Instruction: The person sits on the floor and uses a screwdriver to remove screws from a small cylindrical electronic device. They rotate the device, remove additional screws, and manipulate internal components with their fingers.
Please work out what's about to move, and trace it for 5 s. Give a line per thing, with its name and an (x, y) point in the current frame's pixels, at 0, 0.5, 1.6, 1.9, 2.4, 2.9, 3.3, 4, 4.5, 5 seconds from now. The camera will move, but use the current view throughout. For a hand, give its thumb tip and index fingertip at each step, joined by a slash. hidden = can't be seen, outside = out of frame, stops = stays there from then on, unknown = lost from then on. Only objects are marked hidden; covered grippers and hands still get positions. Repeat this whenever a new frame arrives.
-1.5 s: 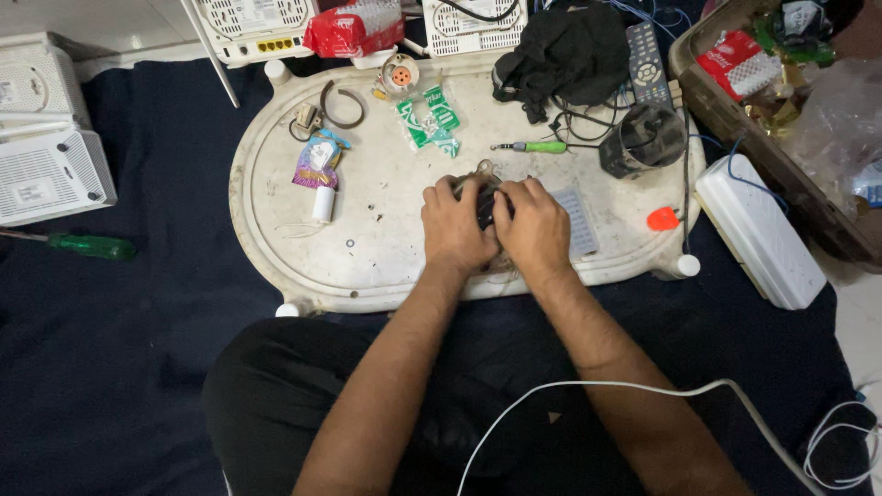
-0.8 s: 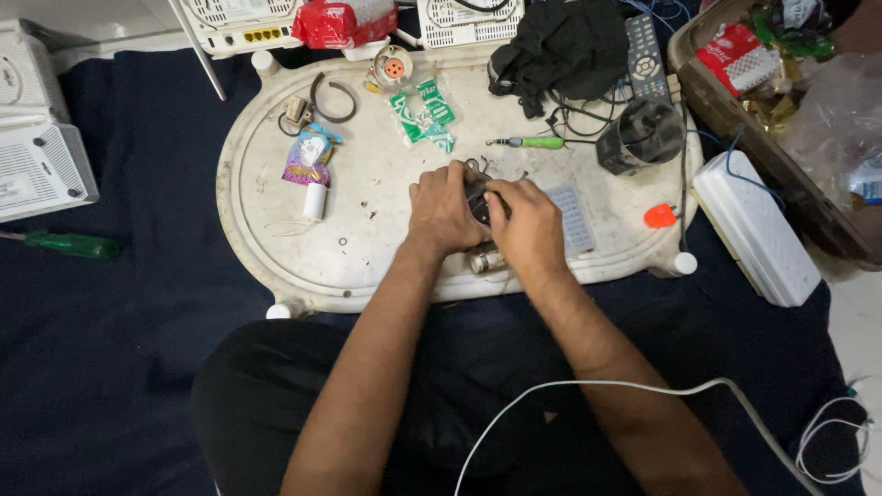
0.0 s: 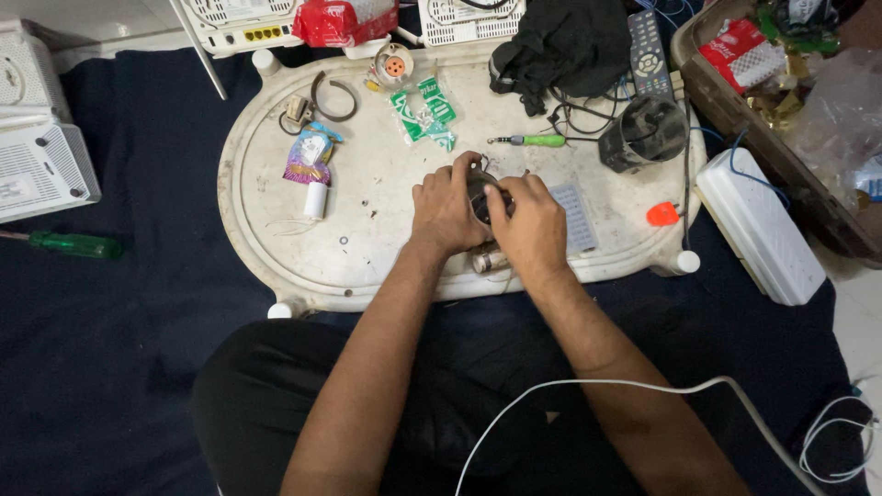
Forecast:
left hand: (494, 222)/(474, 160) (492, 218)/(473, 159) (495, 213)/(472, 157) (501, 223)/(472, 158) (494, 212)/(473, 157) (494, 215)/(472, 158) (493, 215)/(470, 157) (485, 204)/(470, 151) (491, 210)/(470, 155) (493, 214)/(469, 155)

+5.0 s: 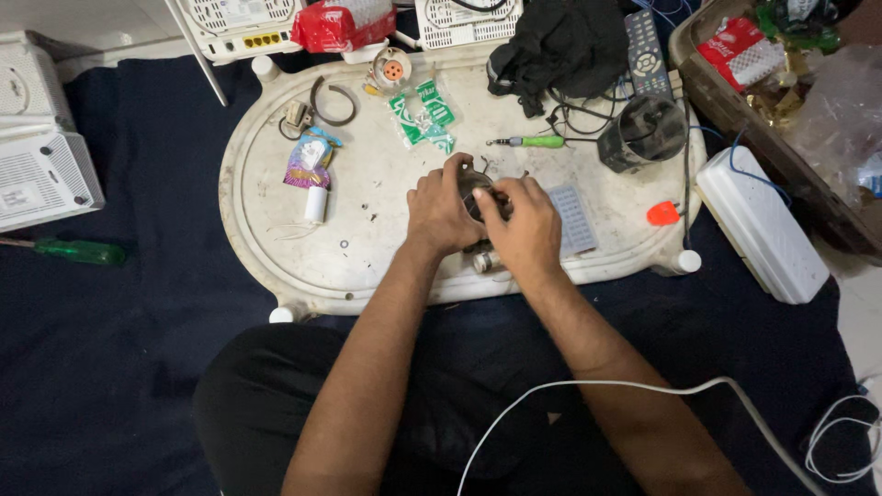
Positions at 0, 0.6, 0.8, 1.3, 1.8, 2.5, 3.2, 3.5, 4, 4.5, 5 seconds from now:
small round metal motor with attached capacitor: (477, 201) (475, 201) (478, 201) (477, 201) (476, 202) (478, 207) (476, 206) (476, 213) (472, 217) (477, 228) (486, 240)
left hand: (490, 217)/(466, 159) (489, 223)/(463, 161) (483, 208)/(466, 154) (490, 220)/(465, 160) (492, 220)/(463, 160) (489, 233)/(463, 162) (486, 238)/(469, 161) (476, 252)/(459, 148) (468, 243)/(466, 168) (464, 252)/(481, 187) (468, 255)/(495, 202)
right hand: (482, 195)/(494, 190) (489, 201)/(480, 195) (485, 200)/(496, 179) (484, 192)/(493, 183) (485, 193)/(489, 182) (526, 186)/(532, 170) (538, 178)/(538, 169) (506, 184)/(502, 178) (494, 184)/(485, 177) (509, 173)/(481, 187) (500, 191)/(497, 189)

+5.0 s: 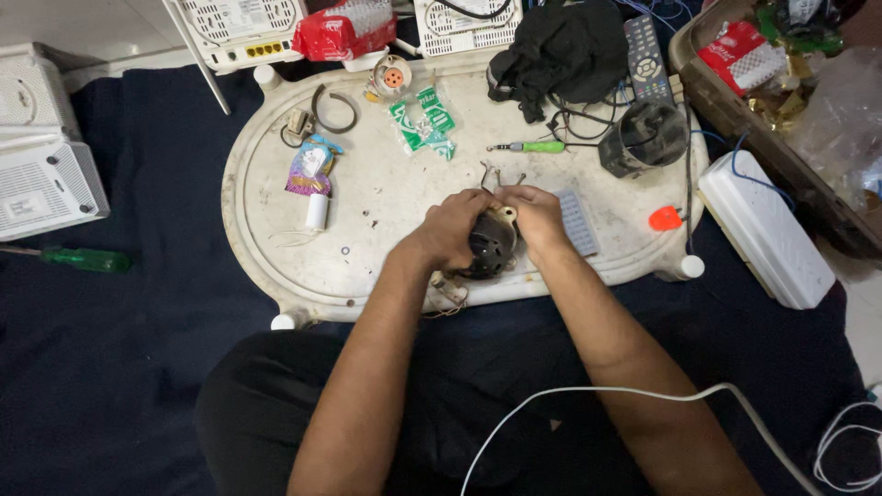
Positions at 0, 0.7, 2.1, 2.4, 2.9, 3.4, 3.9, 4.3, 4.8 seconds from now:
small round metal motor with attached capacitor: (487, 244) (483, 239) (458, 211) (455, 203) (455, 199) (453, 197) (454, 196) (454, 194) (469, 188)
left hand: (468, 260)/(495, 207) (470, 258)/(490, 200) (462, 232)/(428, 179) (467, 210)/(420, 183) (468, 203)/(419, 186) (464, 202)/(413, 183) (468, 204)/(419, 181) (469, 197)/(420, 181) (451, 176)/(425, 197)
right hand: (501, 195)/(498, 193) (534, 182)/(549, 179) (476, 215)/(485, 190) (483, 201)/(497, 178) (483, 211)/(488, 194) (474, 231)/(470, 214) (480, 227)/(473, 216) (475, 224)/(473, 212) (496, 201)/(498, 183)

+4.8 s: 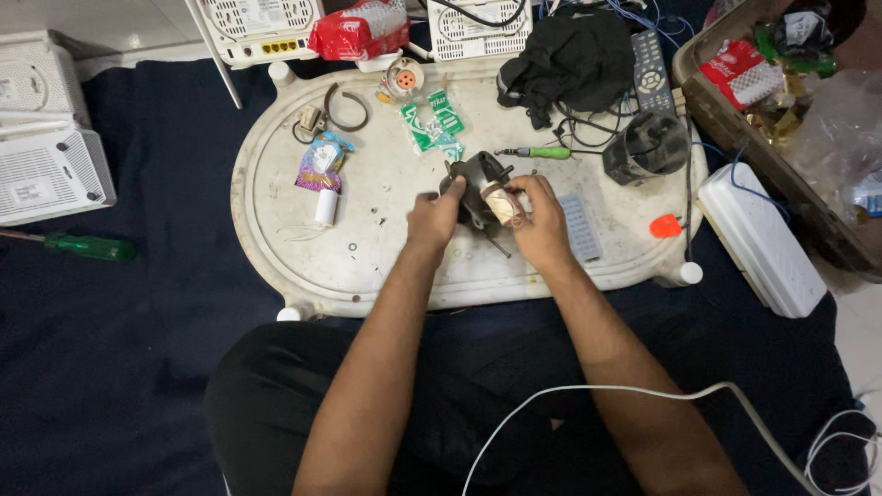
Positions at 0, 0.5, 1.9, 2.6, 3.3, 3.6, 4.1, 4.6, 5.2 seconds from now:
left hand: (461, 177)/(433, 197) (458, 177)/(461, 203) (488, 199)/(448, 185) (494, 200)/(448, 183) (492, 202)/(449, 184) (492, 201)/(447, 185) stops
right hand: (505, 203)/(508, 185) (481, 214)/(485, 203) (474, 222)/(484, 215) (487, 218)/(494, 216) (485, 222)/(493, 222) stops

